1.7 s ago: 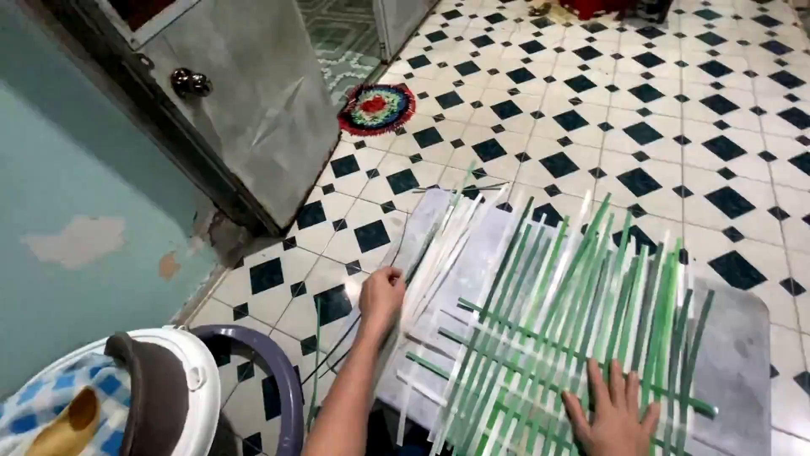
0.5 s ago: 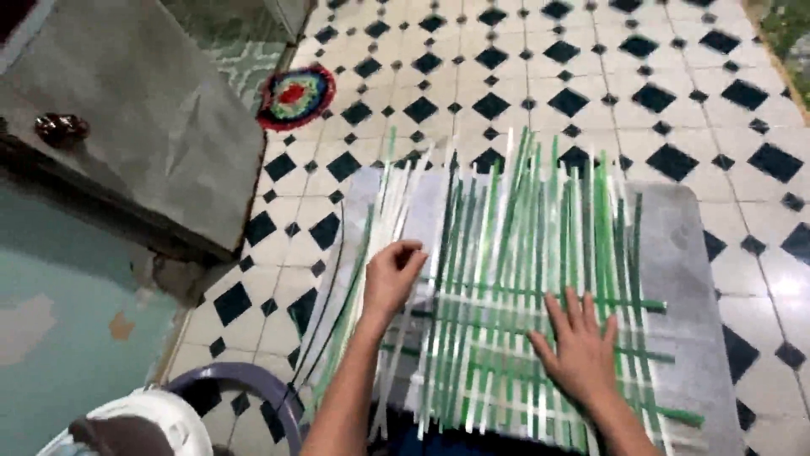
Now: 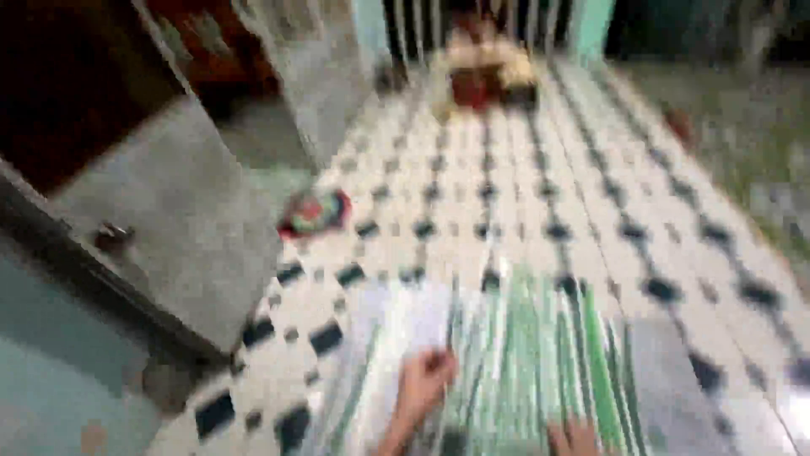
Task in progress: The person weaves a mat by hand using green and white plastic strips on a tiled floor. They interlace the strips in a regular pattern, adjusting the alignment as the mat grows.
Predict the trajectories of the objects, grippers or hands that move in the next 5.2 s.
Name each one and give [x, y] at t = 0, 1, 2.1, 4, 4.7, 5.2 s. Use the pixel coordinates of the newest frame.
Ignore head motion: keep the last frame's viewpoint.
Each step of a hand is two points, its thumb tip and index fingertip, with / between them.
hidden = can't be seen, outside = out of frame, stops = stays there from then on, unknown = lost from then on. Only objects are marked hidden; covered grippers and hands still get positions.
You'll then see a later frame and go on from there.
translucent white plastic strip: [449, 355] [678, 412] [659, 402] hidden hidden hidden
left hand: [452, 362]/[455, 364] outside/[557, 403] [540, 436]/[519, 406] unknown
right hand: [535, 452]/[549, 421] outside [654, 420]/[652, 429] unknown

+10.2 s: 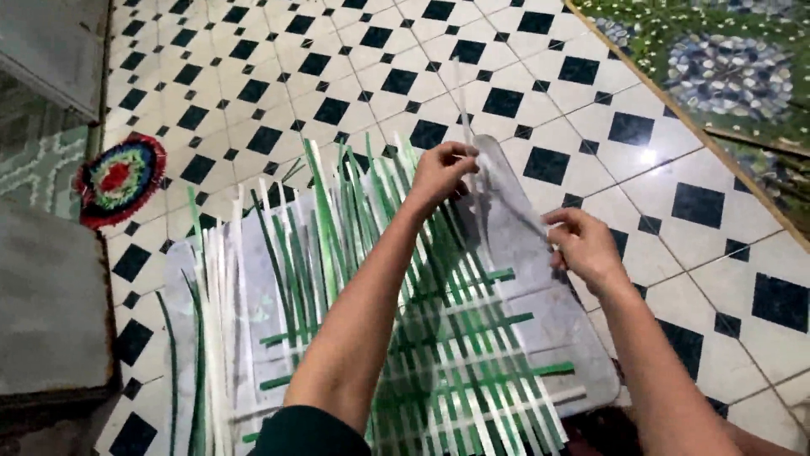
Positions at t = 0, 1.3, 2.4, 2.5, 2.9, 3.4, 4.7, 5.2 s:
translucent white plastic strip: [557, 241] [519, 247] [545, 297] [545, 298] [575, 307] [626, 275] [581, 255] [572, 272]
left hand: [473, 165]/[475, 154] [446, 157]/[436, 166] [429, 161]/[418, 147] [434, 166]/[419, 150] [436, 166]/[439, 179] [460, 209]/[458, 213] [430, 201]/[434, 192] [433, 176]/[414, 162]
right hand: [554, 236]/[545, 220] [491, 228]/[487, 227] [496, 245]/[493, 244] [492, 247]/[489, 247] [510, 237]/[507, 236] [538, 243]/[524, 236] [455, 232]/[475, 217] [460, 233]/[474, 235]

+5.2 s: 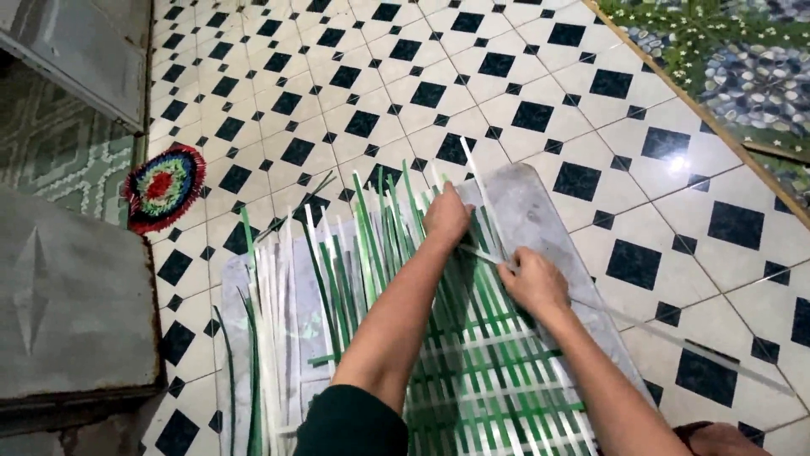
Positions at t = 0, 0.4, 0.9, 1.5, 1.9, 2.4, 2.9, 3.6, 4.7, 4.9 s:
translucent white plastic strip: [614, 313] [615, 316] [623, 311] [611, 290] [610, 300] [617, 308] [615, 305] [617, 311] [608, 315] [604, 310]
left hand: [472, 207]/[452, 193] [450, 205]/[436, 196] [475, 243]/[474, 241] [472, 240]/[473, 245] [468, 240]/[472, 244] [454, 244]/[464, 225] [456, 234]/[449, 229] [459, 219]/[461, 215] [458, 237]/[458, 229] [457, 244]/[461, 225]
right hand: [500, 268]/[513, 269] [503, 267]/[514, 267] [495, 271]/[501, 236] [495, 256]/[495, 253] [495, 253]/[493, 248] [479, 263]/[492, 259] [484, 264]/[497, 260] [486, 265]/[496, 262] [490, 262]/[497, 259] [479, 265]/[493, 262]

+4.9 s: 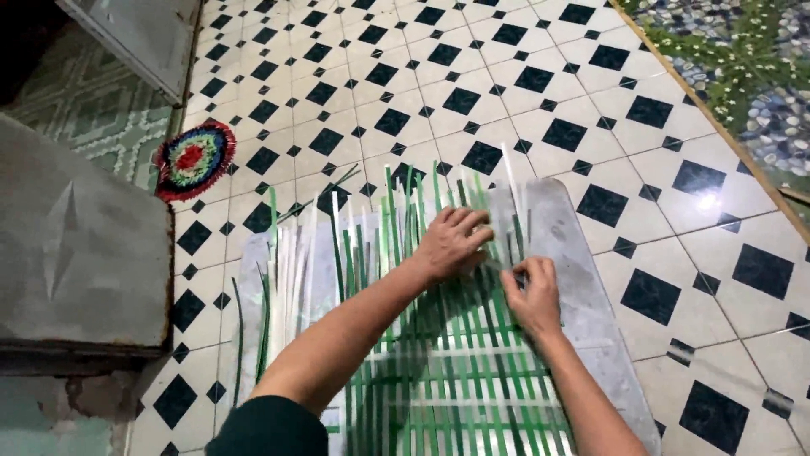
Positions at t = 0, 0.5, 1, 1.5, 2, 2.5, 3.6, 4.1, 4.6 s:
translucent white plastic strip: [626, 337] [627, 327] [634, 321] [634, 326] [631, 323] [622, 296] [623, 301] [625, 305] [618, 294]
left hand: [483, 251]/[490, 232] [466, 238]/[462, 238] [471, 230]/[471, 234] [473, 240]/[473, 252] [479, 260]/[492, 254] [473, 291]/[473, 287] [475, 247]/[468, 253] [470, 269]/[479, 268] [479, 288]/[478, 280]
right hand: [502, 275]/[517, 273] [501, 277]/[516, 277] [500, 278]/[516, 276] [503, 278]/[515, 278] [504, 278]/[518, 276] [502, 279]/[516, 273] [494, 286]/[500, 281] stops

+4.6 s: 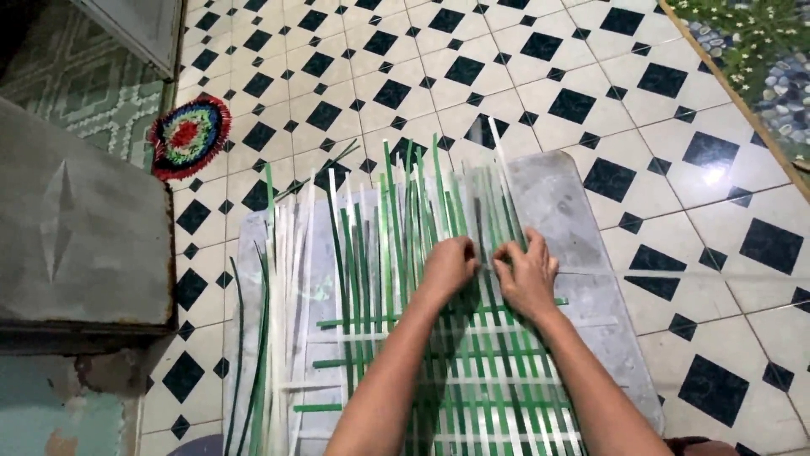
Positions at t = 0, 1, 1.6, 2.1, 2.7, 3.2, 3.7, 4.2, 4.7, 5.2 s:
translucent white plastic strip: [620, 272] [603, 245] [595, 244] [613, 237] [614, 245] [593, 253] [561, 221] [587, 247] [600, 285] [596, 286]
left hand: [477, 266]/[476, 258] [461, 278]/[469, 273] [451, 241]/[451, 238] [456, 234]/[451, 225] [472, 229]/[457, 241] [441, 246]/[443, 257] [450, 246]/[451, 244] [446, 261]/[448, 260] [446, 226]/[445, 208] [448, 226]/[445, 163]
right hand: [494, 263]/[499, 259] [477, 270]/[473, 258] [470, 272]/[477, 269] [482, 276]/[479, 270] [472, 271]/[476, 268] [474, 271]/[479, 266] [470, 282]/[476, 276] [550, 253]/[558, 250] [550, 274]/[560, 270] [463, 265]/[460, 263]

